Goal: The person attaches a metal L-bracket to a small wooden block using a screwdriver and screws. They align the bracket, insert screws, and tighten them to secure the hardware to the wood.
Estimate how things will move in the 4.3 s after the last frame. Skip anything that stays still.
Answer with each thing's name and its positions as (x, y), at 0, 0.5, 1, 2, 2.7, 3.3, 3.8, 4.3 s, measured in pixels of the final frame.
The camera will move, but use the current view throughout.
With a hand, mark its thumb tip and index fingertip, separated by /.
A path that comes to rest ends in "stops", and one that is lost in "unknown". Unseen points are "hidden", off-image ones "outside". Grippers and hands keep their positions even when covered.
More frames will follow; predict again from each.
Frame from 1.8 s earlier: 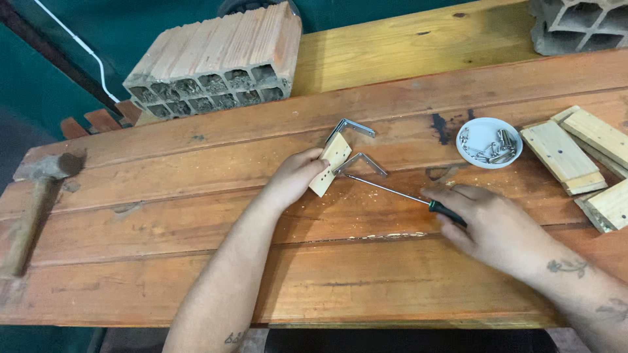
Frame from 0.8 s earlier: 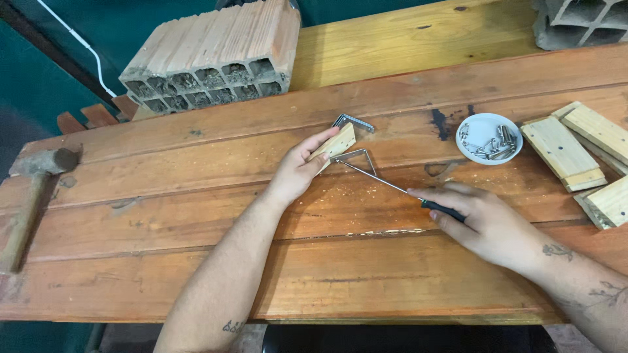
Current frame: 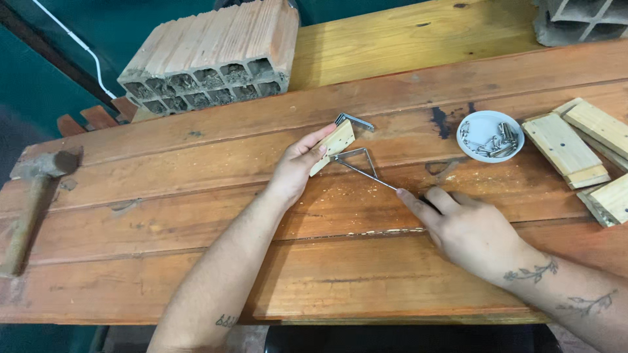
left hand: (327, 148)/(333, 127) (327, 148)/(331, 125) (327, 146)/(331, 126) (325, 145)/(329, 140) (327, 146)/(328, 149) stops
right hand: (433, 222)/(404, 192) (432, 201)/(413, 186) (434, 211)/(412, 188) (417, 206)/(401, 190) (434, 209)/(416, 185) (422, 209)/(404, 191) (438, 208)/(416, 192) (432, 209)/(411, 186)

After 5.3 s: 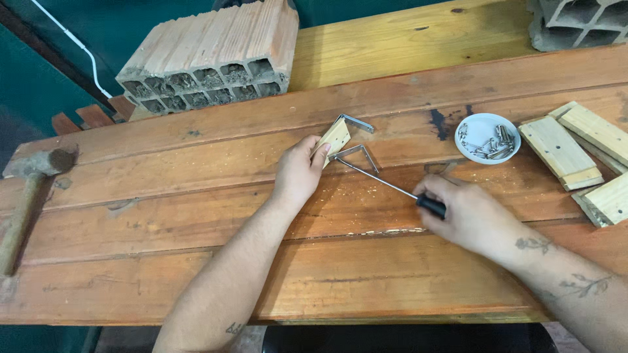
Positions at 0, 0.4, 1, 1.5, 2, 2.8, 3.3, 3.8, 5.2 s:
screwdriver with black and green handle: (404, 192) (402, 184) (407, 188) (402, 186) (403, 192) (400, 188) (404, 189) (411, 178) (407, 186)
right hand: (421, 216)/(414, 194) (429, 208)/(405, 185) (426, 209)/(421, 189) (440, 213)/(405, 189) (423, 199)/(406, 191) (428, 209)/(404, 190) (422, 195)/(402, 188) (429, 197)/(422, 175) (423, 201)/(417, 190)

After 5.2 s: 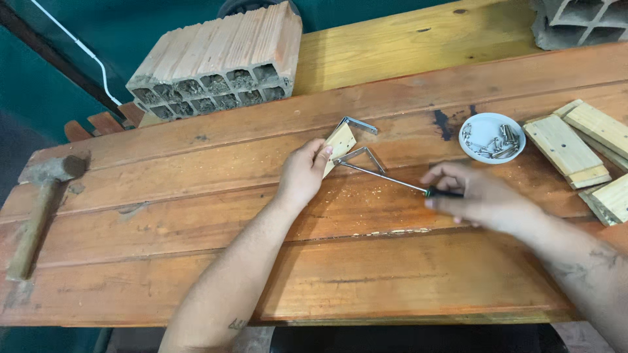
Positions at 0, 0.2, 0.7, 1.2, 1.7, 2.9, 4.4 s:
screwdriver with black and green handle: (413, 187) (415, 184) (410, 185) (409, 190) (413, 189) (400, 192) (406, 189)
left hand: (329, 149)/(329, 157) (331, 151)/(330, 153) (330, 151)/(331, 152) (330, 150)/(330, 155) (331, 151)/(331, 153) (327, 154)/(332, 139) (325, 153)/(325, 143)
right hand: (429, 202)/(423, 191) (438, 200)/(432, 182) (455, 204)/(418, 190) (428, 206)/(413, 190) (430, 201)/(418, 191) (431, 216)/(411, 202) (439, 213)/(412, 191)

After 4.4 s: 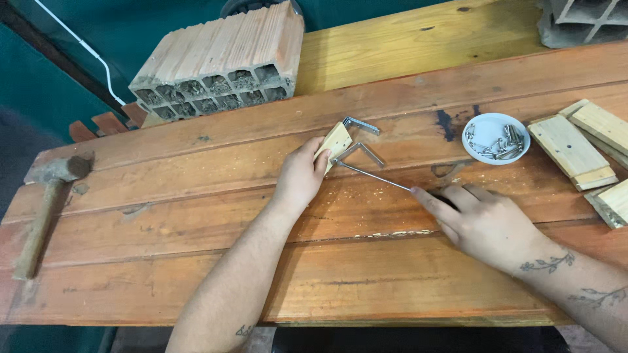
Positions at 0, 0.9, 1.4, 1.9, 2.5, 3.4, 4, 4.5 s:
right hand: (442, 214)/(415, 191) (429, 209)/(413, 189) (431, 214)/(423, 194) (424, 209)/(408, 192) (439, 211)/(419, 197) (435, 205)/(431, 194) (424, 195)/(405, 190) (451, 215)/(415, 190)

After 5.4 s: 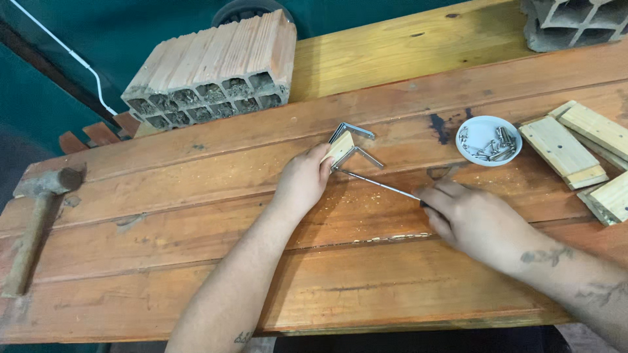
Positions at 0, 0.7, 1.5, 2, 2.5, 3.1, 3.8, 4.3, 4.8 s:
screwdriver with black and green handle: (411, 197) (405, 197) (396, 206) (406, 205) (403, 201) (409, 202) (402, 200) (404, 203) (403, 207)
right hand: (428, 218)/(417, 200) (431, 220)/(408, 197) (419, 221)/(397, 208) (424, 225)/(413, 203) (443, 231)/(408, 206) (422, 204)/(410, 202) (446, 224)/(406, 201) (421, 216)/(404, 204) (415, 225)/(408, 210)

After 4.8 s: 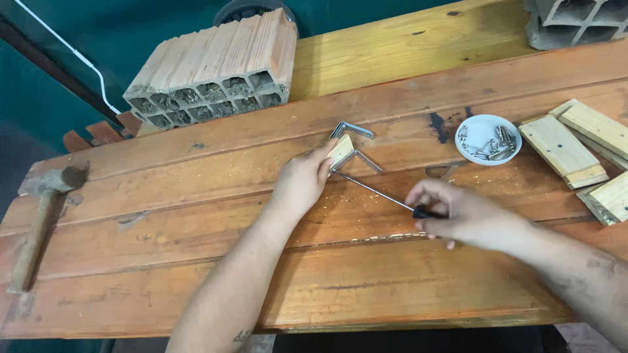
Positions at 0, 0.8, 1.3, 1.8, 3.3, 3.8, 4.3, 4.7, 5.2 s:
screwdriver with black and green handle: (402, 205) (406, 196) (405, 195) (401, 193) (404, 192) (397, 199) (397, 206) (403, 197) (401, 188)
right hand: (414, 223)/(408, 208) (437, 221)/(411, 198) (433, 218)/(408, 198) (433, 216)/(403, 193) (432, 213)/(411, 198) (410, 212)/(401, 201) (410, 207)/(394, 200) (414, 214)/(403, 194) (439, 210)/(403, 189)

